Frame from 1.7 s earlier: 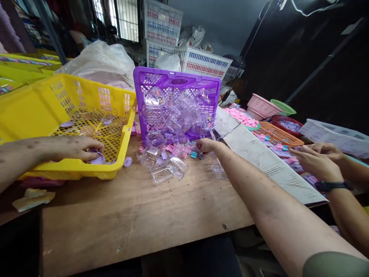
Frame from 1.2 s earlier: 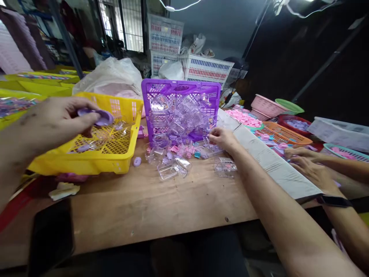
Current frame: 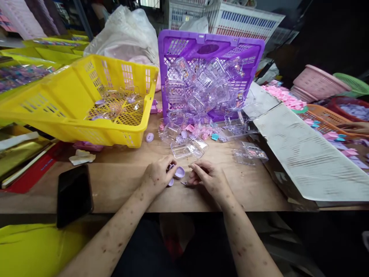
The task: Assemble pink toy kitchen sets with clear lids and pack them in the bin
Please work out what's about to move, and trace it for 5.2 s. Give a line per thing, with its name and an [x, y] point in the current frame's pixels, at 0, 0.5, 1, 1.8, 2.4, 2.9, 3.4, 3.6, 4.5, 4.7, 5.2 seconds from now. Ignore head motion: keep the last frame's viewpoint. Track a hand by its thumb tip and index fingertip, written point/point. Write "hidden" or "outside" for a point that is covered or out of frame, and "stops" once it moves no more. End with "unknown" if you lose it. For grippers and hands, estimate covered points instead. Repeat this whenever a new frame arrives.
purple oval plastic shell: [171, 167] [161, 160] [165, 161] [166, 162] [168, 164] [164, 160] stops
left hand: [177, 166]/[175, 168] [167, 159]/[167, 150] [170, 160]/[175, 153] [170, 161]/[169, 161] [170, 164]/[170, 165] [164, 162]/[165, 159] [176, 174]/[176, 171] [175, 169]/[173, 170] [175, 172]/[177, 174] [175, 173]/[177, 174] [175, 175]/[178, 176]
right hand: [190, 165]/[188, 169] [188, 159]/[183, 158] [181, 158]/[183, 162] [176, 167]/[174, 167] [176, 168]/[174, 168] [192, 173]/[192, 169] [189, 183]/[188, 184] [192, 177]/[192, 174] [184, 177]/[181, 176] [183, 178]/[180, 177] [183, 179]/[177, 182]

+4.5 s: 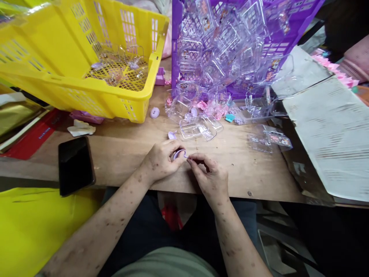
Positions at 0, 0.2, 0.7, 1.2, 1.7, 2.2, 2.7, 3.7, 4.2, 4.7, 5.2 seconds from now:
purple oval plastic shell: [180, 155] [180, 155] [180, 156] [179, 150] [179, 152] [178, 153] [192, 166] [189, 163] stops
purple oval plastic shell: hidden hidden hidden hidden hidden hidden [164, 165] [152, 145] [158, 150] [170, 148] [167, 148]
left hand: [182, 153]/[184, 155] [182, 154]/[184, 156] [181, 156]/[184, 157] [182, 149]/[183, 151] [180, 151]/[183, 153] [180, 154]/[184, 155] [164, 168]/[163, 158] [156, 144]/[161, 142] [162, 149]/[168, 146] [175, 146]/[180, 145] [171, 146]/[177, 144]
right hand: [191, 159]/[188, 158] [190, 161]/[187, 159] [190, 162]/[183, 164] [192, 153]/[190, 148] [189, 157]/[187, 150] [187, 158]/[181, 150] [199, 163]/[195, 159] [231, 108]/[237, 111] [231, 111]/[235, 112] [252, 101]/[250, 103] [186, 142]/[184, 138]

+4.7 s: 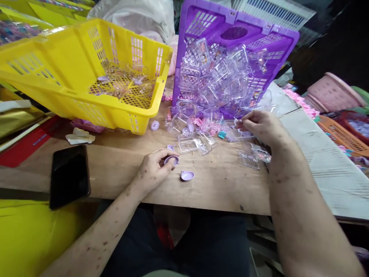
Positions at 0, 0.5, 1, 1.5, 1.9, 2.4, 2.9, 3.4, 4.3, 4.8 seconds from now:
purple oval plastic shell: [171, 161] [168, 161] [165, 157] [167, 159] [166, 160] [165, 160] [178, 172] [183, 174] hidden hidden
bunch of purple oval shells: hidden hidden hidden hidden hidden hidden hidden hidden [188, 189] [198, 182]
left hand: [175, 159]/[179, 158] [171, 159]/[176, 157] [170, 156]/[170, 154] [173, 158]/[170, 158] [171, 159]/[168, 160] [172, 160]/[166, 160] unknown
right hand: [241, 122]/[240, 123] [186, 155]/[183, 151] [182, 156]/[184, 155] [178, 160]/[177, 153] [176, 160]/[175, 158] [175, 162]/[168, 160] [187, 171]/[184, 169] [239, 125]/[235, 126] [168, 187]/[178, 156] [182, 175]/[175, 167]

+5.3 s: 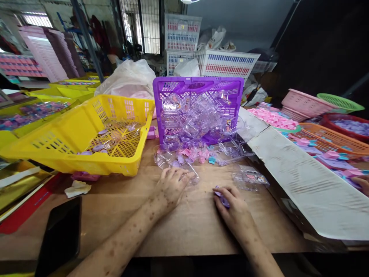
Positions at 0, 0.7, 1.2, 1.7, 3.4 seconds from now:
clear plastic lid: [189, 177] [176, 184] [167, 179] [166, 180] [170, 181]
bunch of purple oval shells: [222, 199] [236, 193] stops
left hand: [178, 187]/[192, 174] [176, 196]/[181, 190] [167, 196]/[173, 189] [166, 196]/[173, 189] [113, 145]/[94, 145]
right hand: [217, 196]/[213, 190] [198, 171]/[186, 163] [180, 170]/[181, 164] [179, 167]/[182, 164] unknown

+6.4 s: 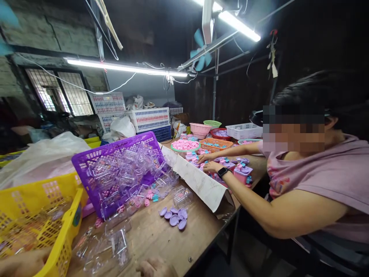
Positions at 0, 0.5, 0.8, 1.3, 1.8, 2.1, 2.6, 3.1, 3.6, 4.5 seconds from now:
handful of purple oval shells: hidden hidden [19, 221] [134, 273] [128, 268] [123, 276] outside stops

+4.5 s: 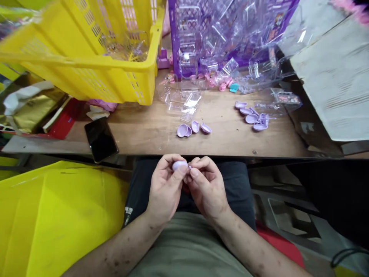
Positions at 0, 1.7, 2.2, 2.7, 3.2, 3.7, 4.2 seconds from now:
purple oval plastic shell: [180, 166] hidden [195, 163] [185, 164] [182, 155] [164, 126] [170, 127]
right hand: [191, 169]/[193, 171] [195, 174]/[207, 176] [195, 178]/[208, 182] [185, 175]/[192, 165] [182, 167]/[185, 149] [268, 67]/[260, 66] [242, 72]/[245, 80]

